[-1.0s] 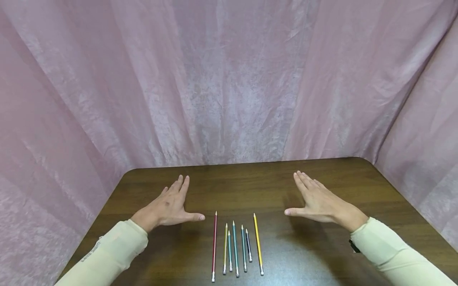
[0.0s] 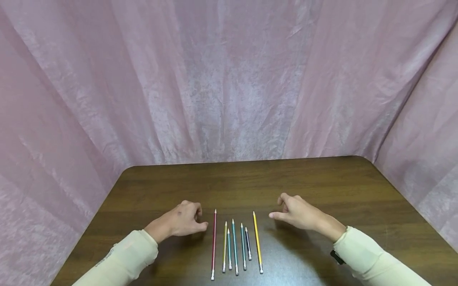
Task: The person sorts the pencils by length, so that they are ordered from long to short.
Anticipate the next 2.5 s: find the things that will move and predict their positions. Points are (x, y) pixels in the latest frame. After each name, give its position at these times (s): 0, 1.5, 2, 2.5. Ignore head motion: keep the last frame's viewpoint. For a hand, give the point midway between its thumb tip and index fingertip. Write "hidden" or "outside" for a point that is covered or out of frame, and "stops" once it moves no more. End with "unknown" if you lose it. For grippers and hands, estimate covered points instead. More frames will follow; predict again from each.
red pencil: (214, 245) (214, 241) (213, 236) (210, 225)
long yellow pencil: (258, 242) (258, 239) (258, 234) (262, 211)
left hand: (202, 220) (212, 236) (212, 231) (210, 221)
right hand: (271, 209) (254, 235) (255, 230) (260, 211)

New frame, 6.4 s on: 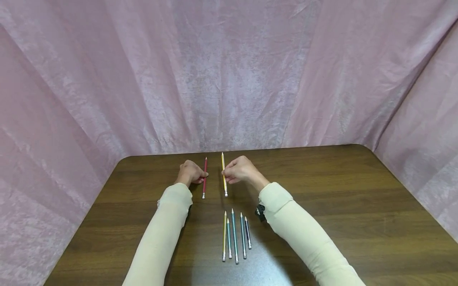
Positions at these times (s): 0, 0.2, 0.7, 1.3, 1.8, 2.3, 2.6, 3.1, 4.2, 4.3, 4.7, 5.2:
long yellow pencil: (224, 174) (220, 173) (214, 173) (213, 177) stops
left hand: (205, 175) (205, 175) (204, 174) (204, 175) (205, 175) (204, 174) (205, 174) (204, 174) (209, 177) (210, 180) (213, 197) (221, 215)
right hand: (221, 173) (218, 173) (211, 173) (211, 176) (210, 177) (210, 178) (210, 178) (211, 178) (229, 172) (230, 175) (235, 180) (242, 190)

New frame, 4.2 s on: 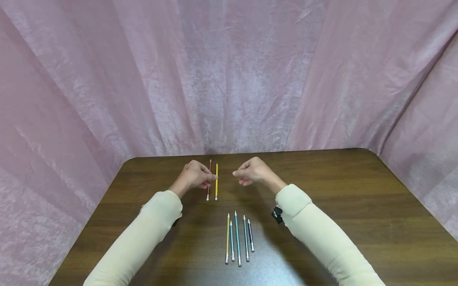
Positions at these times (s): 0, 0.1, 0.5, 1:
left hand: (213, 179) (214, 182) (217, 198) (224, 217)
right hand: (233, 175) (234, 177) (239, 182) (246, 192)

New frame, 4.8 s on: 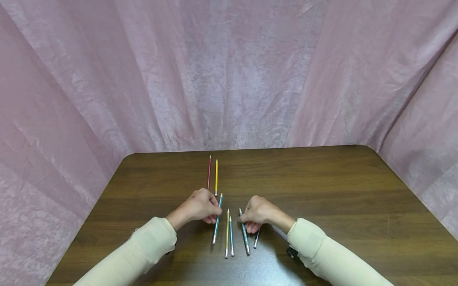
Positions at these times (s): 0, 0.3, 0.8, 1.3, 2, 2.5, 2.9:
long teal pencil: (218, 218) (216, 219) (210, 219) (210, 219) (209, 212) (216, 203) (221, 194)
short yellow pencil: (227, 234) (227, 234) (227, 234) (221, 234) (226, 228) (238, 205) (241, 195)
left hand: (217, 211) (215, 211) (210, 213) (209, 213) (209, 205) (214, 197) (219, 188)
right hand: (239, 222) (237, 223) (227, 225) (220, 229) (225, 220) (236, 201) (239, 194)

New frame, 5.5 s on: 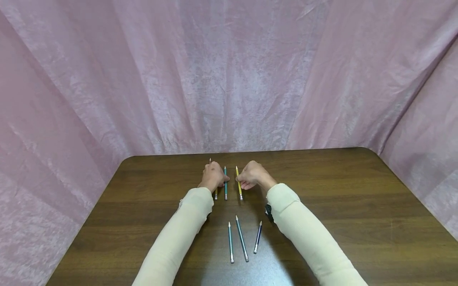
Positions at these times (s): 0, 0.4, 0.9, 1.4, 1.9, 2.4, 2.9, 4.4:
left hand: (225, 179) (226, 178) (225, 178) (225, 178) (225, 178) (226, 177) (227, 183) (241, 227)
right hand: (237, 181) (235, 181) (233, 181) (232, 181) (232, 182) (236, 180) (244, 179) (262, 197)

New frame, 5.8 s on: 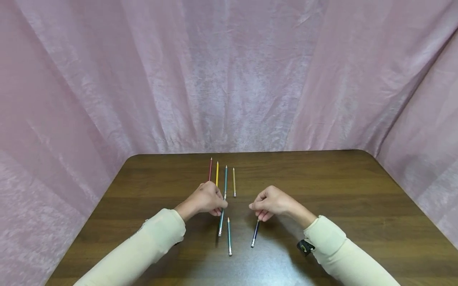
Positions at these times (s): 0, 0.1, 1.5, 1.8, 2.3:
medium teal pencil: (223, 215) (219, 215) (210, 209) (210, 209) (216, 201)
short teal pencil: (229, 236) (229, 236) (230, 236) (230, 232) (241, 210)
left hand: (221, 205) (218, 204) (210, 199) (210, 198) (215, 192)
right hand: (249, 208) (246, 211) (228, 231) (227, 227) (238, 206)

